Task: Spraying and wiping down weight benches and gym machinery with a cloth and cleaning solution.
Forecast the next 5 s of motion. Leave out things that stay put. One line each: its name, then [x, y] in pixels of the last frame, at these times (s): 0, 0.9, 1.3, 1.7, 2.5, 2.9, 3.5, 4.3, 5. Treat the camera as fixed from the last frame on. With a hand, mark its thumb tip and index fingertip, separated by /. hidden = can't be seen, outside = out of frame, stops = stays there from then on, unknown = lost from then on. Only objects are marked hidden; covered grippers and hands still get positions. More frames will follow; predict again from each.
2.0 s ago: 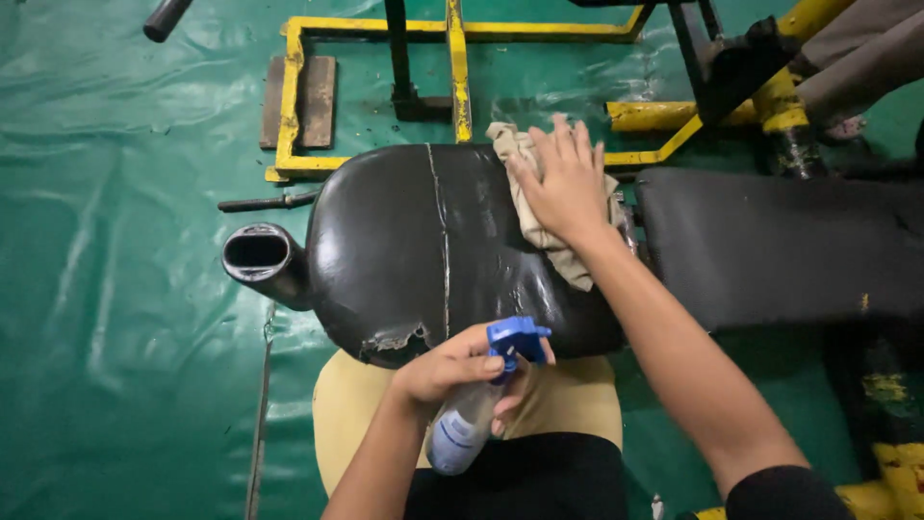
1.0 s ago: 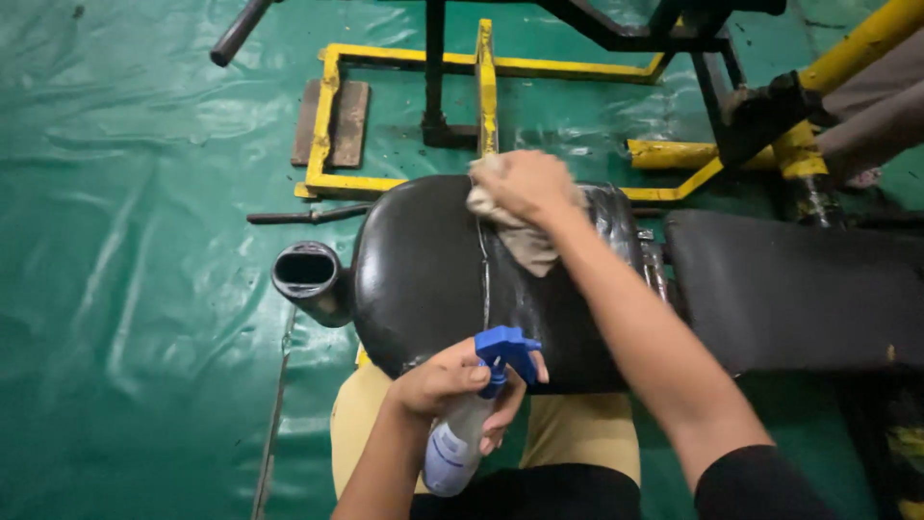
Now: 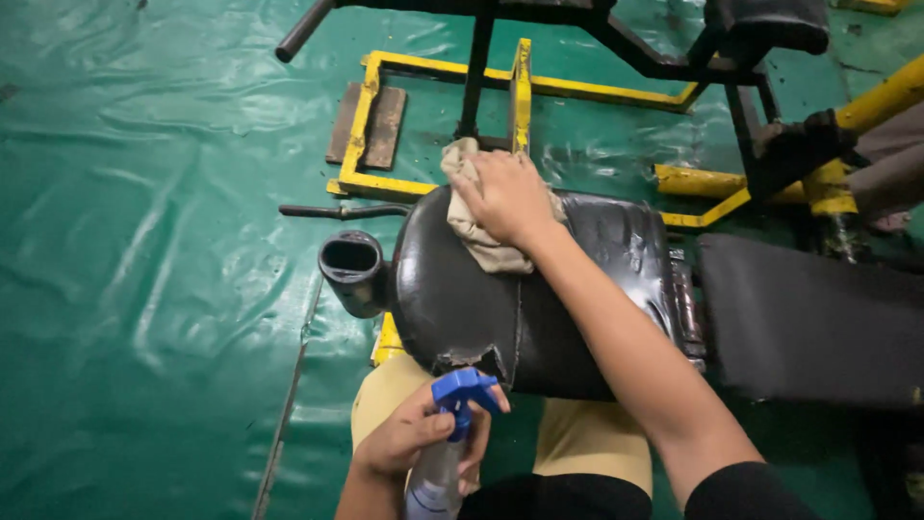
clear spray bottle with blue trigger: [443, 459] [644, 436] [642, 373] [605, 327] [609, 323] [609, 327] [611, 329] stops
beige cleaning cloth: [488, 217] [521, 330] [528, 316] [501, 365] [477, 277] [471, 277] [476, 303] [499, 234] [477, 267]
left hand: [445, 421]/[498, 407] [642, 442]/[617, 356] [570, 334]/[531, 275] [494, 367]/[464, 314] [514, 313]/[500, 245] [494, 249]/[466, 205] [510, 332]/[500, 271] [549, 231]/[542, 206] [515, 241]/[501, 198]
right hand: [456, 180]/[470, 163] [630, 466]/[630, 335] [665, 324]/[612, 267] [615, 249]/[549, 236] [645, 246]/[578, 227] [640, 247]/[572, 230] [650, 252]/[582, 233] [677, 248]/[600, 221] [669, 249]/[592, 224]

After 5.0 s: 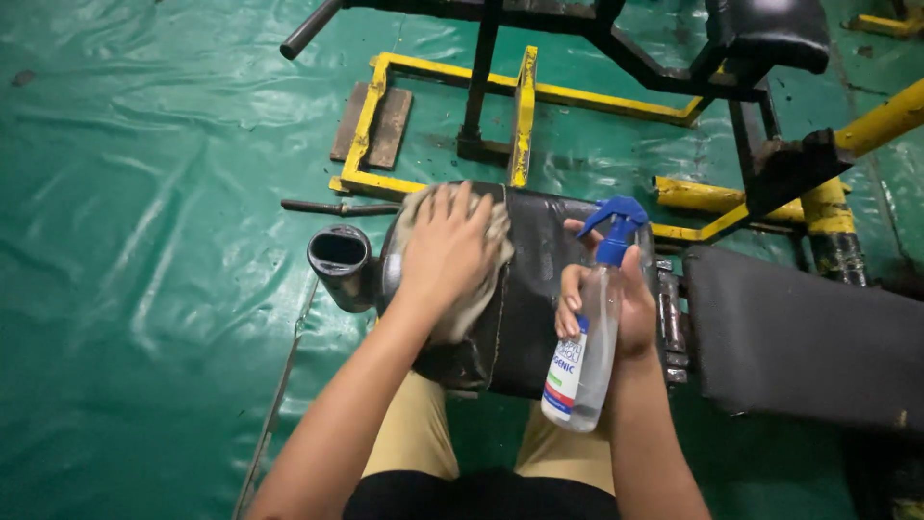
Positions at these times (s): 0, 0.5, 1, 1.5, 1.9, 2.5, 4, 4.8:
clear spray bottle with blue trigger: [591, 325] [589, 346] [449, 348] [451, 355] [455, 356] [456, 358] [443, 388] [410, 391]
beige cleaning cloth: [459, 263] [491, 291] [512, 291] [561, 309] [518, 252] [523, 225] [592, 368] [505, 305]
left hand: [496, 238]/[485, 195] [569, 305]/[562, 241] [439, 301]/[429, 244] [445, 307]/[470, 261] [451, 313]/[470, 264] [463, 313]/[498, 271] [442, 372]/[496, 324] [396, 361]/[472, 340]
right hand: [641, 247]/[570, 222] [658, 268]/[566, 220] [466, 293]/[506, 225] [548, 286]/[546, 255] [477, 268]/[493, 215] [492, 199]/[515, 188] [580, 376]/[585, 336] [481, 344]/[479, 286]

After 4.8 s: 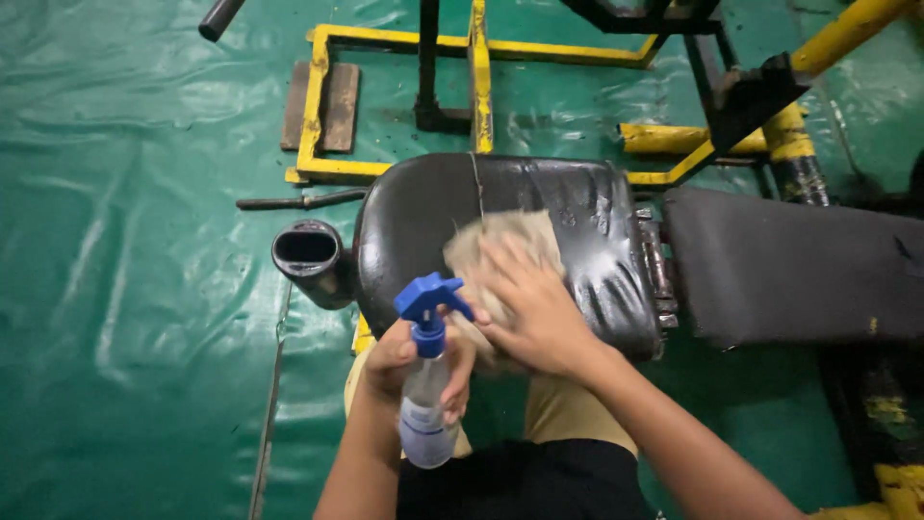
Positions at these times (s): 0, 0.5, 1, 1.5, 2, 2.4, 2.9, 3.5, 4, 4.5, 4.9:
clear spray bottle with blue trigger: [426, 378] [419, 382] [435, 391] [433, 389] [423, 448] [421, 485] [409, 482] [444, 491] [465, 471] [635, 342] [642, 302]
beige cleaning cloth: [502, 274] [513, 276] [441, 255] [482, 152] [384, 275] [364, 269] [292, 250] [416, 227] [473, 294] [500, 294] [504, 297]
left hand: [408, 351]/[480, 317] [397, 344]/[472, 312] [414, 361]/[476, 321] [412, 344]/[469, 310] [405, 436]/[476, 387] [397, 484]/[475, 423] [387, 485]/[461, 416] [432, 505]/[500, 432] [467, 479]/[518, 402] [626, 328]/[600, 262] [541, 319]/[515, 266]
right hand: [485, 318]/[474, 260] [488, 275]/[493, 223] [450, 328]/[424, 263] [466, 136]/[480, 140] [402, 328]/[379, 283] [381, 271]/[358, 230] [290, 277]/[277, 257] [401, 242]/[397, 178] [478, 347]/[463, 289] [641, 357]/[618, 299] [677, 283]/[633, 213]

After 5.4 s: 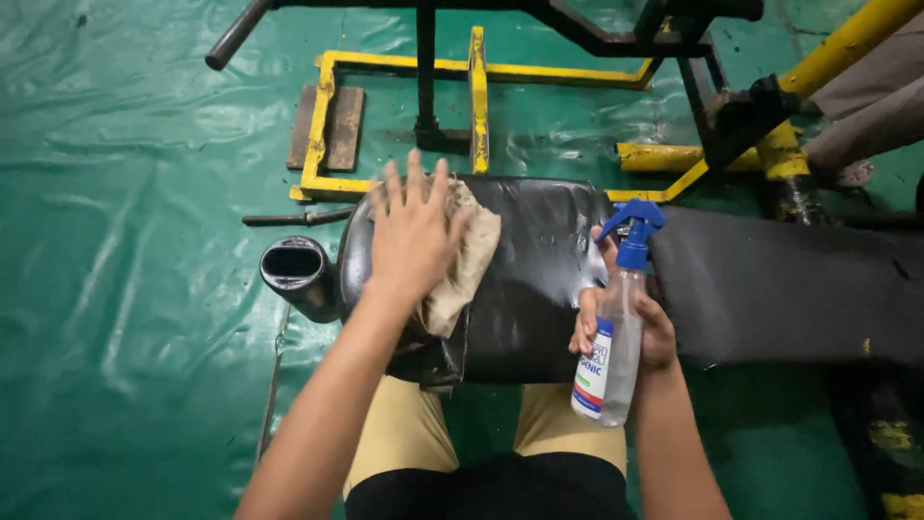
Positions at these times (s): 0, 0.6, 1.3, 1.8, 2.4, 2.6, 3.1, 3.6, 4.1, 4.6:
clear spray bottle with blue trigger: [615, 322] [616, 330] [569, 188] [564, 205] [579, 206] [572, 207] stops
beige cleaning cloth: [455, 257] [465, 289] stops
left hand: [468, 211]/[438, 160] [427, 279]/[411, 257] [502, 144]/[501, 109] [508, 153]/[515, 126] [524, 157]/[530, 142] [530, 167]/[533, 147] [522, 157]/[528, 142] [525, 160]/[527, 145] [540, 170]/[533, 155] [525, 158]/[519, 145]
right hand: [640, 298]/[595, 232] [649, 292]/[589, 241] [620, 171]/[574, 128] [548, 176]/[543, 164] [543, 202]/[533, 190] [543, 206]/[536, 195] [543, 194]/[544, 191] [542, 191]/[551, 186] [538, 191]/[529, 189] [561, 183]/[557, 176]

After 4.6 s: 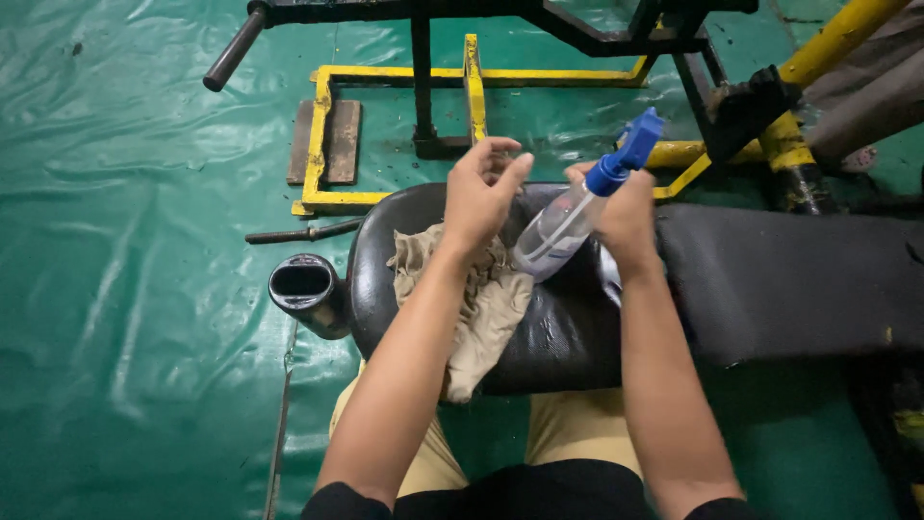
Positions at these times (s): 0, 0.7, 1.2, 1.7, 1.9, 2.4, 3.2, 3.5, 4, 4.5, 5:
clear spray bottle with blue trigger: [580, 207] [603, 265] [576, 322] [597, 313] [605, 311] [619, 311] [428, 276] [421, 292] [418, 311] [441, 332] [426, 370]
beige cleaning cloth: [471, 303] [457, 288] [418, 203] [478, 306] [474, 199] [504, 321] [510, 247] [576, 347] [505, 316] [490, 232] [599, 278]
left hand: [533, 162]/[525, 149] [497, 333]/[474, 269] [420, 174]/[409, 154] [506, 318]/[508, 265] [511, 194]/[495, 165] [539, 347]/[531, 285] [434, 277]/[439, 241] [414, 295]/[443, 276] [395, 300]/[446, 302] [428, 328]/[463, 312] [426, 356]/[445, 352]
right hand: [571, 185]/[567, 178] [613, 208]/[620, 156] [571, 242]/[520, 248] [644, 221]/[578, 209] [664, 222]/[592, 206] [687, 231]/[614, 210] [467, 243]/[492, 184] [553, 352]/[558, 278] [477, 325]/[466, 260] [475, 218]/[466, 206] [586, 264]/[597, 214]

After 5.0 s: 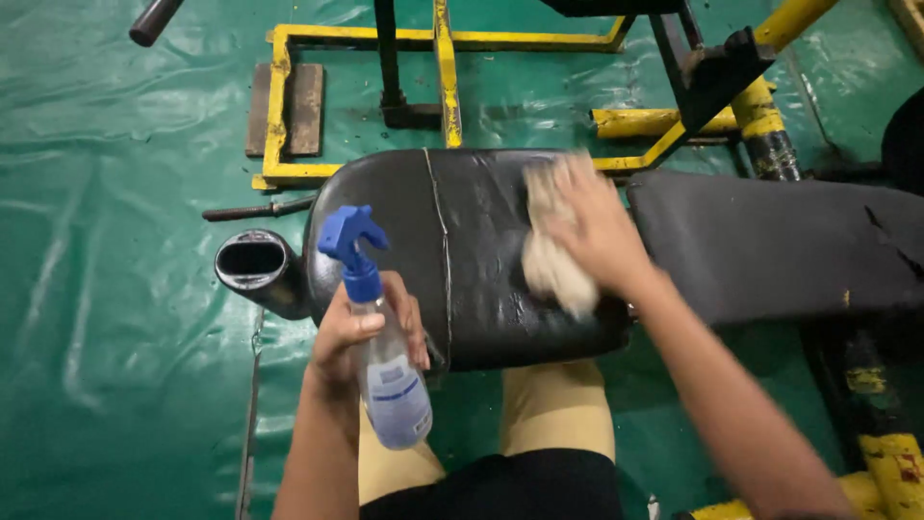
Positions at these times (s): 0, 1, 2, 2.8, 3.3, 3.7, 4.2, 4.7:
clear spray bottle with blue trigger: [378, 339] [438, 372] hidden hidden hidden hidden hidden hidden
beige cleaning cloth: [560, 243] [717, 343] hidden hidden hidden hidden hidden hidden
left hand: [376, 325]/[399, 321] [515, 392]/[503, 376] unknown
right hand: [548, 229]/[559, 177] [746, 295]/[761, 290] unknown

